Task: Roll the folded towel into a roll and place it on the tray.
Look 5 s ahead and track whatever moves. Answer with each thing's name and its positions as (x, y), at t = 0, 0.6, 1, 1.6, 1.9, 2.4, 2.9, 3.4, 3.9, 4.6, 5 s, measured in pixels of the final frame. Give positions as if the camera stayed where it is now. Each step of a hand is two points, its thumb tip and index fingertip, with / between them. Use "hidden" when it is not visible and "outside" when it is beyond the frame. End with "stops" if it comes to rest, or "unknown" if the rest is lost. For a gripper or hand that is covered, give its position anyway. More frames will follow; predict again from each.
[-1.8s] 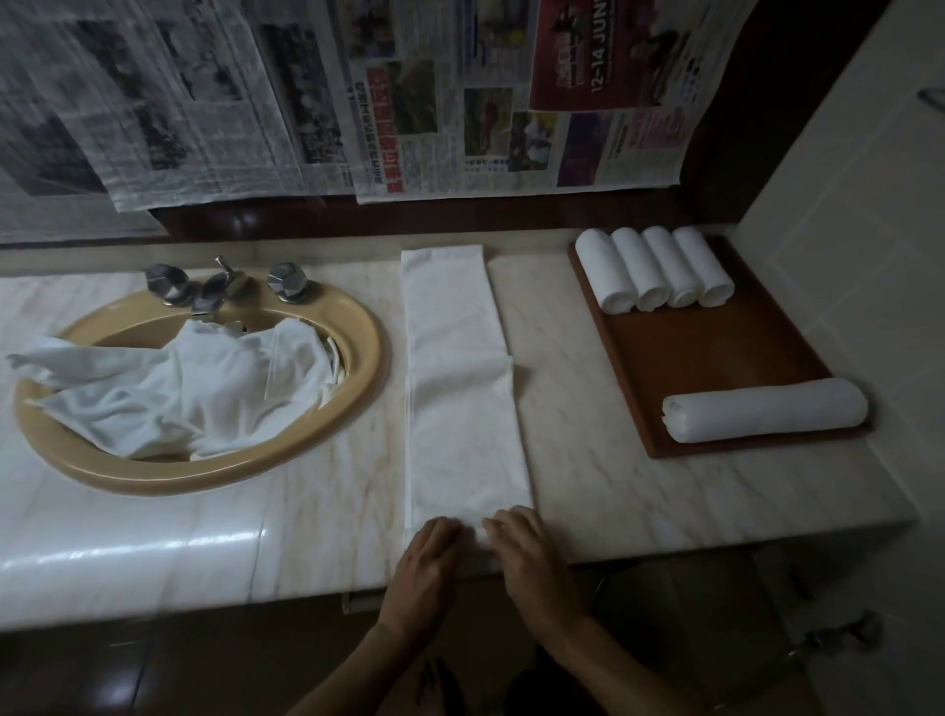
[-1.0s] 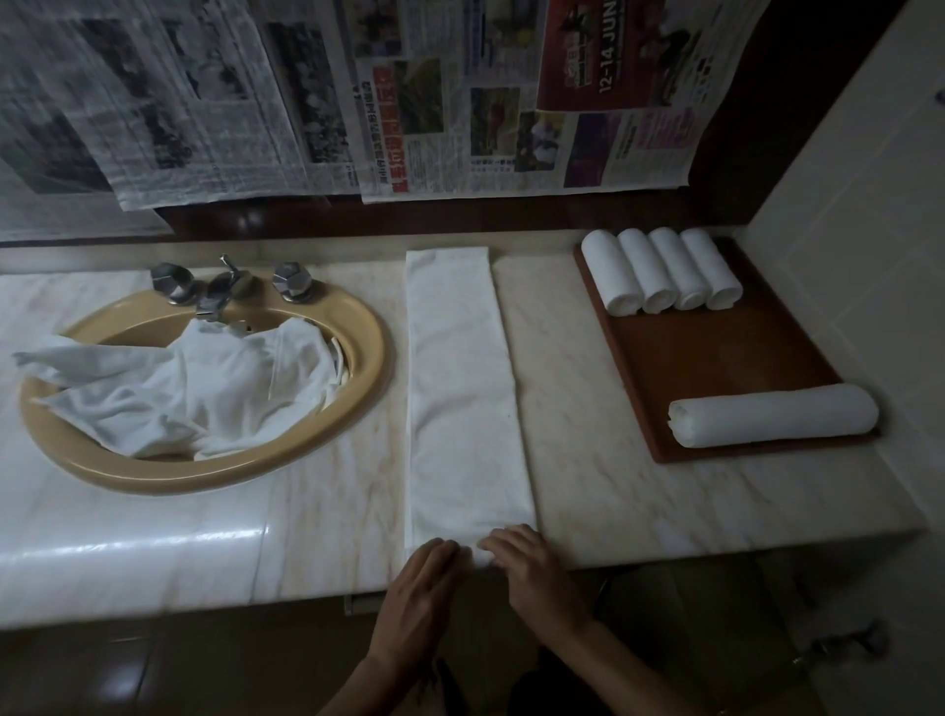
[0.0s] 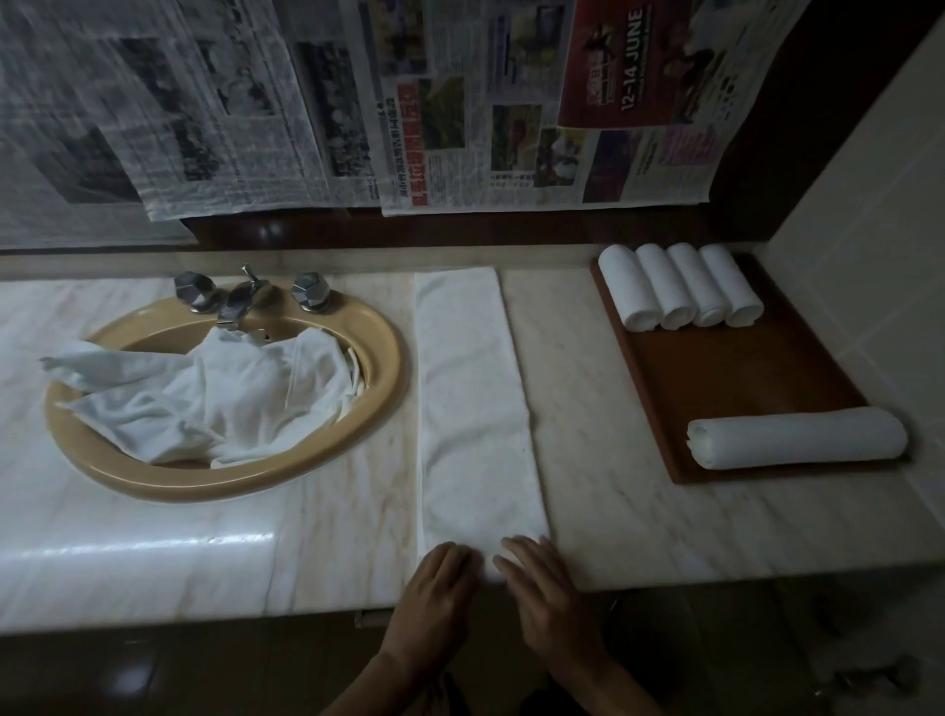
white hand towel: (475, 413) (475, 416) (475, 408) (469, 416) (470, 411) (472, 422) (473, 418) (468, 440) (468, 429) (471, 440) (472, 446)
left hand: (465, 589)/(482, 573) (458, 592)/(475, 563) (471, 570)/(480, 542) (457, 589)/(471, 550) (473, 559)/(474, 541) (461, 592)/(476, 552) (481, 550)/(479, 534) (458, 597)/(469, 550) (478, 545)/(475, 512) (478, 552)/(476, 527) (476, 559)/(468, 529)
right hand: (520, 576)/(502, 556) (521, 570)/(497, 550) (515, 573)/(499, 543) (512, 570)/(490, 537) (521, 578)/(502, 543) (505, 575)/(485, 546) (515, 561)/(504, 528) (518, 580)/(497, 544) (488, 556)/(493, 510) (507, 561)/(509, 531) (501, 554)/(500, 521)

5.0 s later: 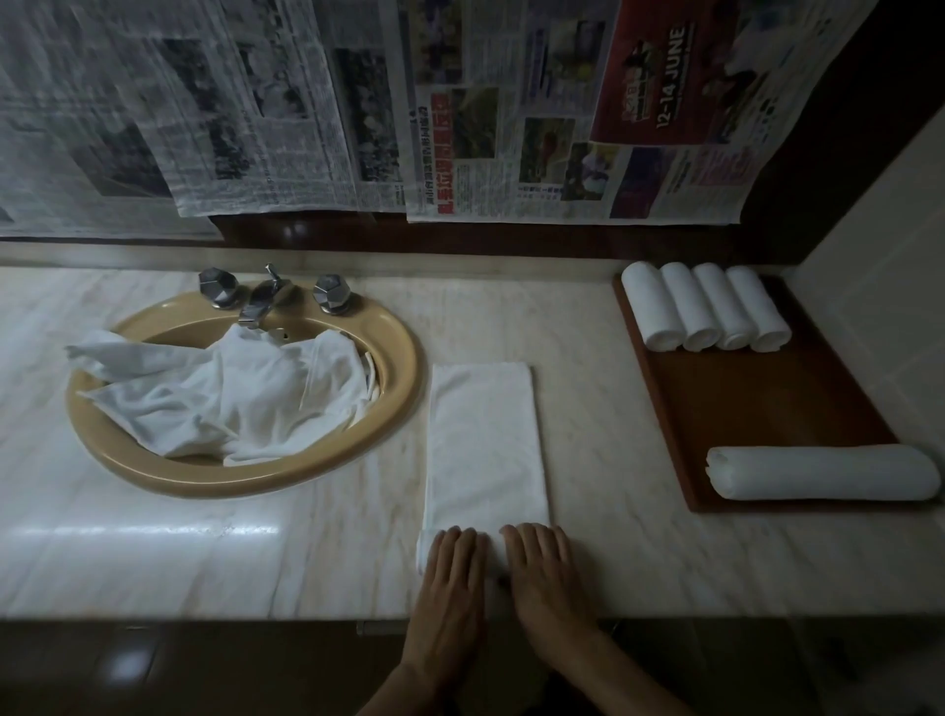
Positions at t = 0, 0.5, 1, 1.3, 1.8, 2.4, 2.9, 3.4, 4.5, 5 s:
white hand towel: (486, 461) (483, 457) (475, 490) (476, 480) (478, 481) (481, 486) (479, 494) (486, 482) (481, 468) (542, 420)
left hand: (484, 577)/(478, 545) (482, 549)/(478, 542) (474, 591)/(468, 550) (487, 571)/(478, 532) (468, 590)/(470, 528) (487, 557)/(473, 501) (468, 614)/(464, 530) (458, 563)/(465, 497) (474, 502)/(472, 446) (512, 444)/(527, 390)
right hand: (509, 573)/(510, 539) (507, 569)/(518, 531) (501, 591)/(497, 562) (505, 577)/(508, 540) (502, 560)/(498, 528) (486, 596)/(498, 528) (478, 561)/(489, 503) (486, 549)/(499, 502) (490, 508)/(499, 451) (544, 458)/(554, 408)

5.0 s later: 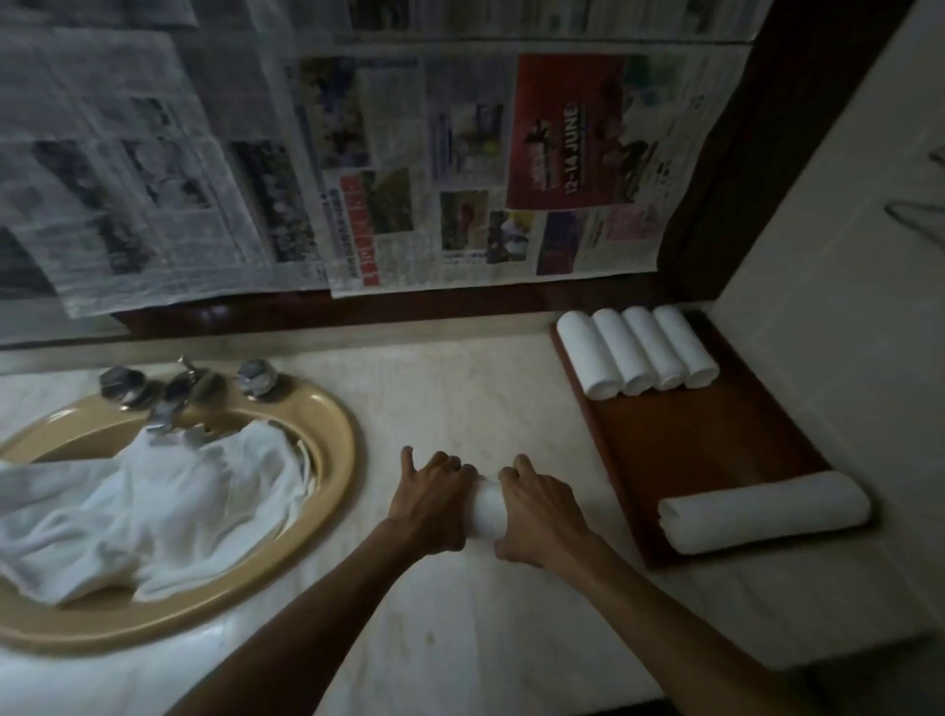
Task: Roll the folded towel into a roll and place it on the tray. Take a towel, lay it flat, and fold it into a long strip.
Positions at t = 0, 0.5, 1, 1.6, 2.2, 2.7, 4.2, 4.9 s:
white hand towel: (486, 509) (682, 384) (709, 323) (696, 336) (706, 348) (717, 339) stops
white hand towel with label: (185, 505) (185, 505) (185, 505) (185, 505) (185, 505) (185, 505) (272, 479) (414, 546)
left hand: (461, 530)/(472, 466) (666, 369)/(683, 332) (677, 336)/(638, 311) (672, 336)/(636, 320) (666, 340)/(638, 318) (523, 368)/(532, 365) (304, 507)/(312, 502) (428, 545)/(417, 512)
right hand: (496, 542)/(501, 484) (688, 388)/(705, 345) (717, 333)/(737, 303) (703, 330)/(711, 304) (711, 321)/(709, 303) (566, 384)/(549, 384) (447, 413)/(430, 422) (505, 600)/(508, 522)

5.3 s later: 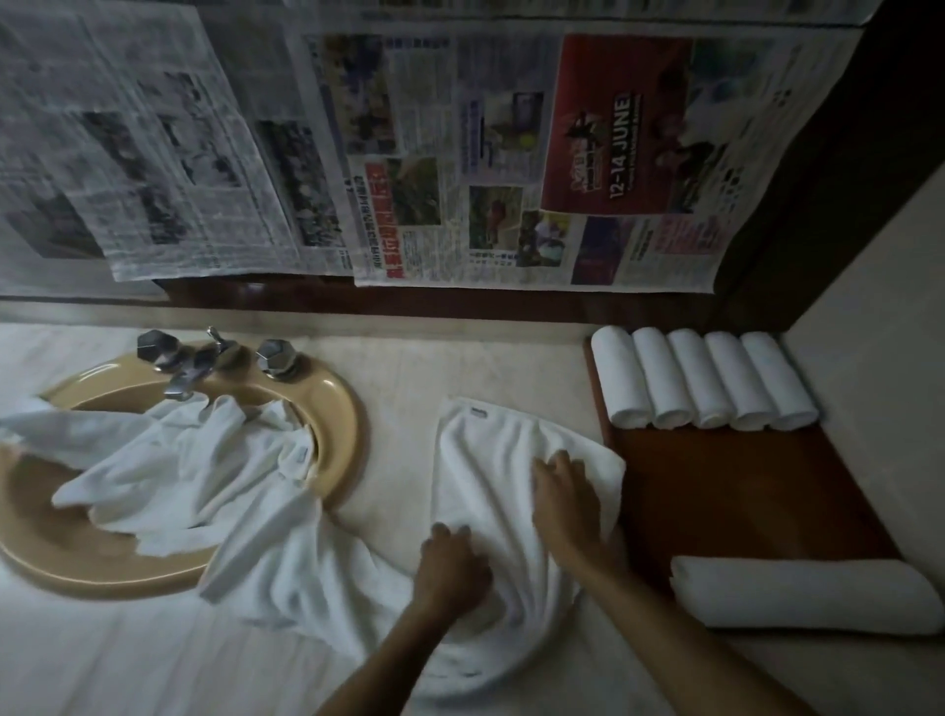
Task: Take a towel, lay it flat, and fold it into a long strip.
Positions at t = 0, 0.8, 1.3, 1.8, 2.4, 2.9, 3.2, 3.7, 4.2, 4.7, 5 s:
white hand towel with label: (465, 554) (471, 497) (477, 536) (477, 546) (488, 550) (490, 556) (490, 552) (482, 519) (487, 447) (494, 414) (490, 418)
left hand: (481, 549)/(477, 536) (465, 504)/(467, 495) (400, 542)/(384, 565) (371, 550)/(369, 580) (459, 601)/(447, 543) (457, 613)/(447, 558) (444, 647)/(423, 584) (416, 585)/(406, 544) (499, 464)/(498, 440) (487, 393)/(486, 371) (437, 393)/(415, 366)
right hand: (546, 490)/(538, 458) (515, 495)/(558, 473) (563, 560)/(590, 535) (579, 582)/(592, 578) (554, 619)/(558, 610) (612, 640)/(625, 612) (507, 652)/(531, 592) (538, 579)/(555, 540) (514, 460)/(510, 437) (519, 388)/(523, 372) (538, 375)/(554, 355)

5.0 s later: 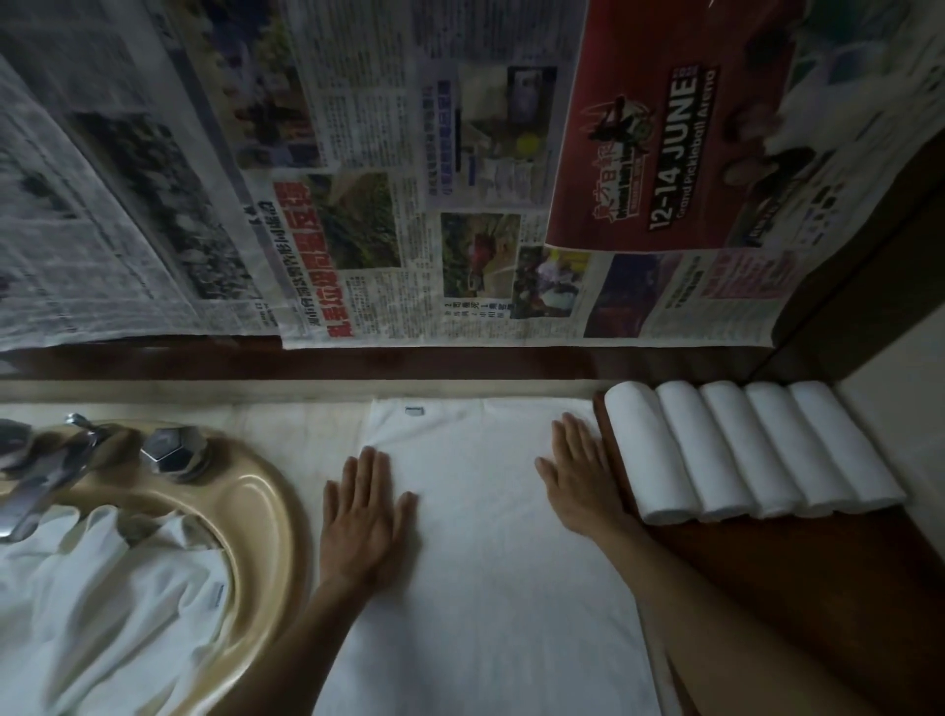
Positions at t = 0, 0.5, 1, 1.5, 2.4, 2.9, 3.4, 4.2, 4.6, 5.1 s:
white hand towel with label: (484, 549) (488, 566) (431, 575) (447, 627) (413, 591) (415, 574) (417, 566) (400, 594) (395, 676) outside
left hand: (407, 494)/(375, 449) (401, 501)/(368, 456) (398, 502)/(368, 456) (444, 585)/(404, 577) (337, 547)/(348, 584) (348, 493)/(350, 498) (342, 494)/(346, 505) (348, 490)/(352, 505) (377, 503)/(347, 489) (441, 652)/(449, 586)
right hand: (541, 454)/(559, 418) (578, 406)/(577, 402) (410, 392)/(419, 397) (415, 418)/(416, 427) (411, 401)/(420, 404) (437, 403)/(440, 403) (446, 400)/(452, 388) (436, 519)/(456, 481) (441, 671)/(461, 607) outside

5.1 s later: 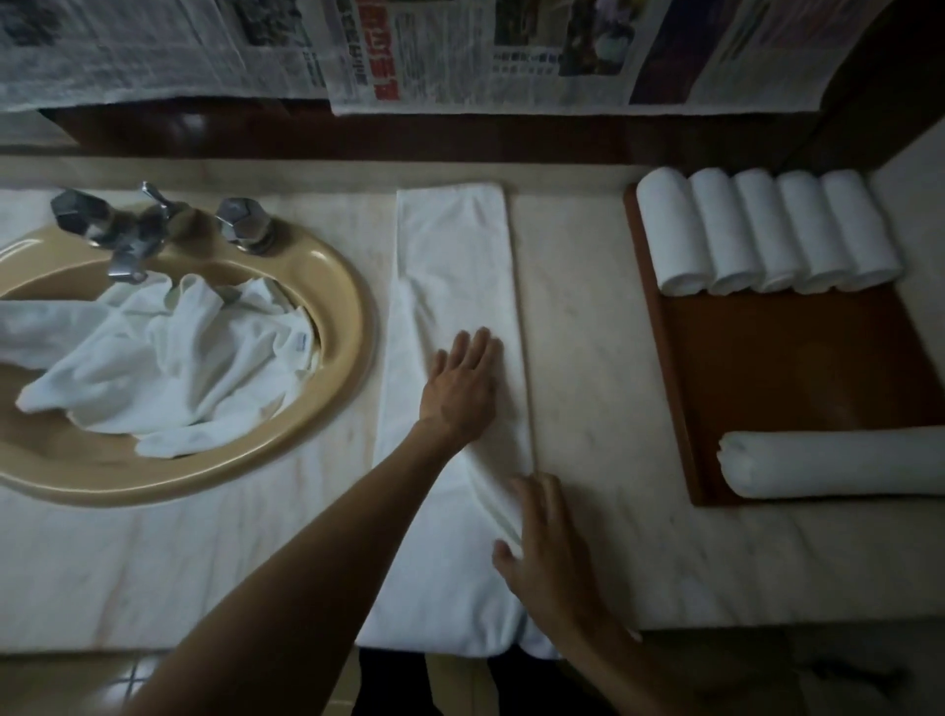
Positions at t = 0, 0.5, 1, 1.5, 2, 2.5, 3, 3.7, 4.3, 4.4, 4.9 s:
white hand towel with label: (455, 421) (455, 427) (456, 435) (454, 436) (448, 448) (442, 431) (448, 400) (452, 350) (449, 339) (448, 348) (467, 364)
left hand: (488, 375)/(492, 333) (488, 373)/(492, 332) (457, 408)/(457, 373) (405, 549)/(392, 542) (378, 585)/(380, 601) (388, 536)/(376, 562) (390, 420)/(370, 407) (460, 315)/(435, 284) (470, 268)/(439, 240) (484, 300)/(464, 264) (491, 263)/(477, 236)
right hand: (487, 565)/(507, 498) (461, 578)/(487, 544) (502, 505)/(490, 501) (418, 460)/(394, 463) (393, 453)/(393, 459) (459, 479)/(464, 434) (486, 414)/(504, 380) (507, 364)/(509, 339) (510, 366)/(512, 337) (509, 370)/(513, 335) (531, 341)/(544, 309)

